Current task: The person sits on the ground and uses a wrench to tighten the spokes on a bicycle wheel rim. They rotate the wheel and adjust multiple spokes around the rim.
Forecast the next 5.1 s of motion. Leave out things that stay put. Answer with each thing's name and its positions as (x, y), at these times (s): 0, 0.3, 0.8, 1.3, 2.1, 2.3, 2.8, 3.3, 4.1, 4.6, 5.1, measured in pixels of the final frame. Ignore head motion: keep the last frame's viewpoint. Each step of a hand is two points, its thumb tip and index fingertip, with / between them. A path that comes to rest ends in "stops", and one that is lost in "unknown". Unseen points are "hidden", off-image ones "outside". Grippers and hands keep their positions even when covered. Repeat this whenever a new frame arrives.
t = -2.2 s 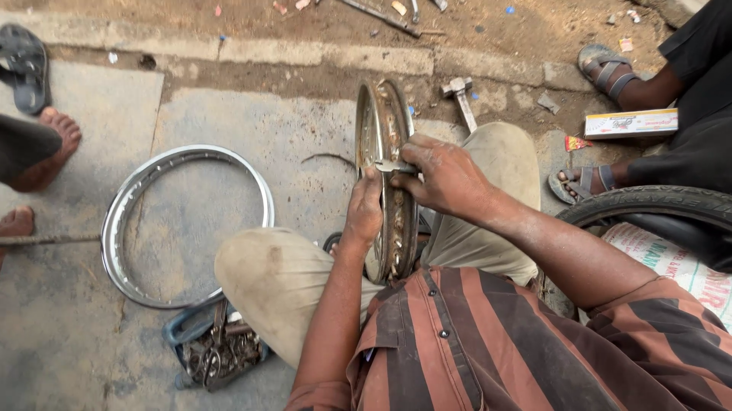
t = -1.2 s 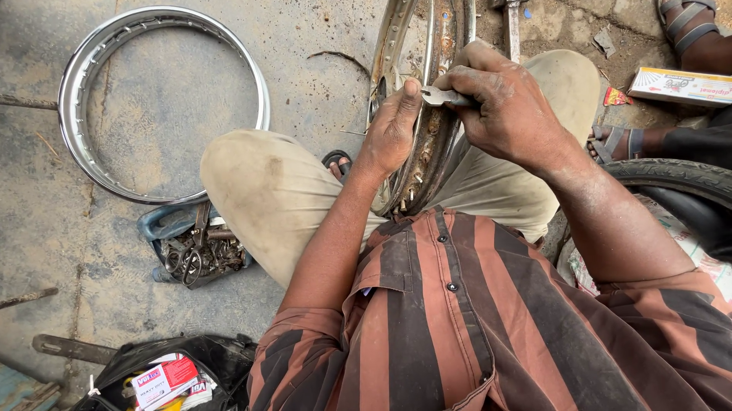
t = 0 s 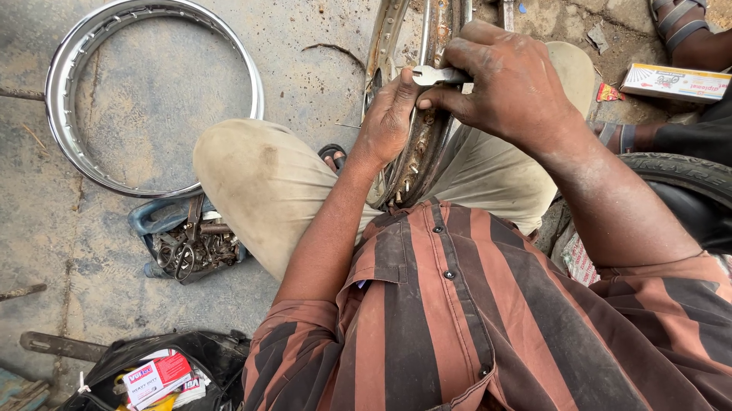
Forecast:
rusty spoked wheel: (414, 91) (414, 92) (417, 93) (415, 93) (394, 99) (366, 94) (346, 113) (357, 115) (364, 110) (375, 112) (367, 113)
double open-ended steel wrench: (457, 76) (460, 83) (457, 73) (451, 90) (490, 39) (445, 89) (414, 69) (373, 43) (366, 45) (337, 53) (344, 44)
left hand: (407, 77)/(434, 90) (406, 76)/(433, 88) (407, 74)/(432, 93) (403, 73)/(433, 85) (394, 79)/(376, 66) (333, 60)/(316, 46) (285, 17)/(286, 17) (299, 39)/(303, 34) (308, 41)/(316, 33) (328, 41)/(334, 35) (316, 42)/(323, 35)
right hand: (442, 98)/(446, 71) (445, 95)/(439, 71) (438, 96)/(449, 70) (450, 94)/(434, 72) (472, 53)/(483, 48) (445, 98)/(452, 89) (419, 29)/(427, 33) (382, 34)/(373, 40) (382, 42)/(372, 37) (362, 30)/(346, 41) (389, 26)/(366, 37)

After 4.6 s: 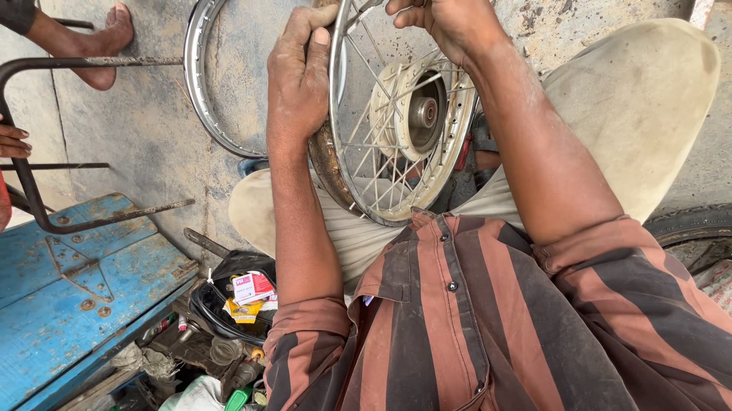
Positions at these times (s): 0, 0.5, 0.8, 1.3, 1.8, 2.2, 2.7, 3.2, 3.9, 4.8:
rusty spoked wheel: (395, 108) (388, 108) (390, 105) (393, 110) (391, 115) (431, 120) (432, 119) (438, 113) (453, 92) (457, 89)
double open-ended steel wrench: (375, 5) outside (383, 18) outside outside (466, 126) (545, 124) (467, 154) (481, 114) hidden
left hand: (324, 27)/(338, 12) (312, 30)/(325, 13) (310, 30)/(322, 13) (314, 30)/(326, 12) (322, 37)/(309, 0) (400, 118)/(395, 72) (404, 142)/(404, 92) (404, 145)/(402, 88) (410, 154)/(413, 95) (415, 143)/(406, 83)
right hand: outside outside (389, 24)/outside outside outside (455, 85)/(442, 86) (509, 95)/(497, 87) (450, 110)/(442, 100) (447, 98)/(437, 104) (464, 93)/(450, 80)

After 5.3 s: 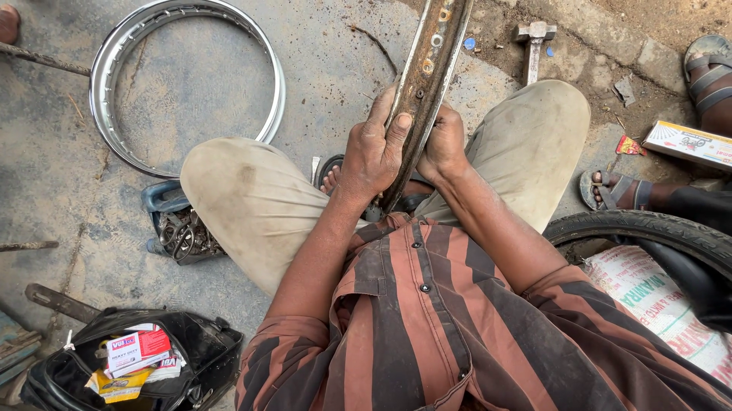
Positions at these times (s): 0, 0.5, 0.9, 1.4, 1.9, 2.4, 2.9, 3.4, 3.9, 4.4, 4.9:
rusty spoked wheel: (426, 91) (423, 91) (424, 92) (419, 97) (414, 88) (415, 94) (417, 97) (418, 100) (426, 105) (433, 104) (410, 120)
double open-ended steel wrench: hidden hidden hidden (435, 113) hidden hidden hidden (429, 140) (430, 147) (431, 154) (466, 119)
left hand: (407, 114)/(397, 79) (405, 112)/(396, 77) (405, 113)/(395, 77) (402, 114)/(396, 81) (400, 110)/(392, 78) (402, 113)/(394, 81) (403, 112)/(396, 80) (404, 114)/(398, 80) (427, 112)/(432, 95) (431, 113)/(428, 105) (368, 110)/(358, 91)
right hand: (423, 104)/(411, 98) (424, 103)/(411, 96) (424, 105)/(409, 102) (414, 101)/(408, 103) (412, 100)/(404, 106) (417, 103)/(409, 110) (420, 102)/(405, 105) (417, 107)/(414, 107) (422, 118)/(413, 116) (423, 124)/(420, 106) (455, 105)/(457, 97)

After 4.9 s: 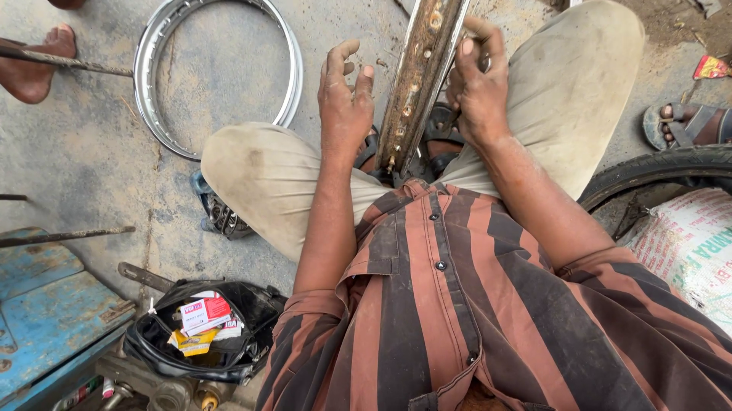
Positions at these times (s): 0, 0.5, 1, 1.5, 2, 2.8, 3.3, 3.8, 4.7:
rusty spoked wheel: (416, 74) (411, 76) (411, 70) (399, 58) (413, 54) (418, 45) (405, 53) (399, 56) (398, 53)
double open-ended steel wrench: (480, 63) (525, 88) (494, 118) (437, 2) outside outside outside (495, 65) (467, 32)
left hand: (369, 71)/(357, 51) (395, 115)/(387, 98) (386, 48)/(399, 72) (371, 21)/(402, 27) (373, 10)/(404, 39) (432, 30)/(426, 42) (409, 64)/(443, 29) (415, 51)/(436, 44) (409, 44)/(430, 50)
right hand: (465, 49)/(468, 39) (574, 10)/(537, 37) (473, 126)/(466, 128) outside/(422, 9) (442, 4)/(427, 5) outside outside (490, 69)/(506, 50) (463, 32)/(478, 16)

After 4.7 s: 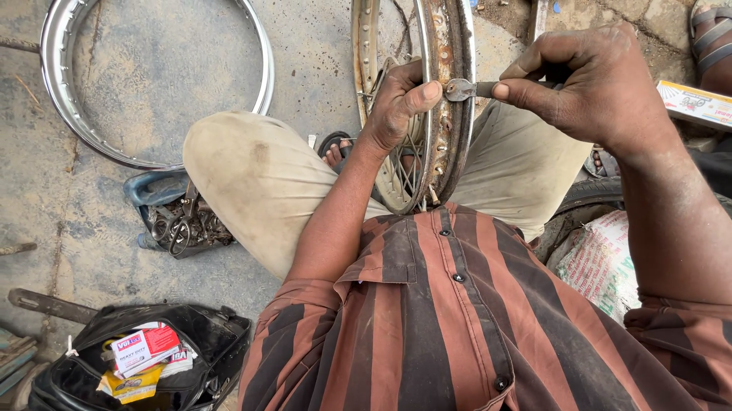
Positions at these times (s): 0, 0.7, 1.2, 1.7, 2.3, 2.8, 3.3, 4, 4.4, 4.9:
rusty spoked wheel: (414, 94) (408, 100) (405, 101) (395, 95) (416, 102) (413, 92) (415, 101) (410, 80) (417, 86) (421, 78)
double open-ended steel wrench: (503, 90) (497, 104) (490, 116) (509, 107) (537, 95) (543, 105) hidden hidden hidden (567, 99)
left hand: (433, 89)/(441, 95) (423, 72)/(428, 98) (422, 71)/(426, 101) (424, 66)/(415, 98) (427, 71)/(446, 99) (429, 55)/(451, 62) (425, 61)/(437, 94) (428, 46)/(452, 65) (434, 50)/(456, 80) (431, 45)/(450, 55)
right hand: (501, 90)/(514, 78) (494, 98)/(508, 93) (488, 113)/(504, 113) unknown

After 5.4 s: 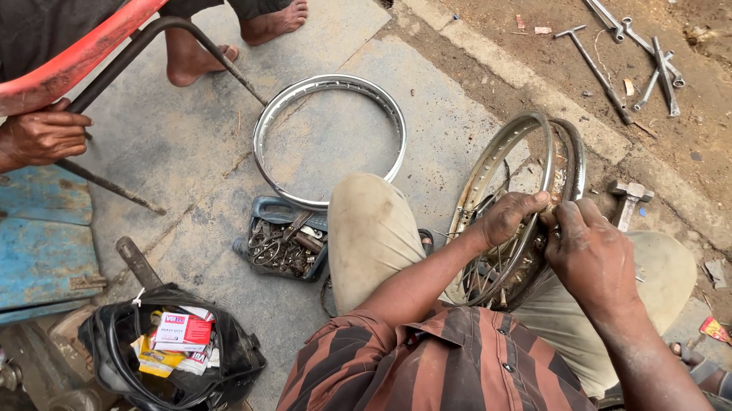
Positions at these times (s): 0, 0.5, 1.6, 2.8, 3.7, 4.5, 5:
double open-ended steel wrench: (612, 260) hidden (628, 267) hidden hidden (631, 267) hidden
left hand: (539, 193)/(551, 220) (542, 194)/(547, 223) (531, 197)/(547, 217) (531, 196)/(546, 220) (530, 189)/(540, 214) (540, 191)/(532, 220) (533, 193)/(529, 223)
right hand: (547, 224)/(555, 216) (552, 232)/(558, 217) (554, 233)/(564, 222) (542, 237)/(550, 223) (564, 220)/(568, 209) (550, 220)/(566, 218) (551, 234)/(556, 215)

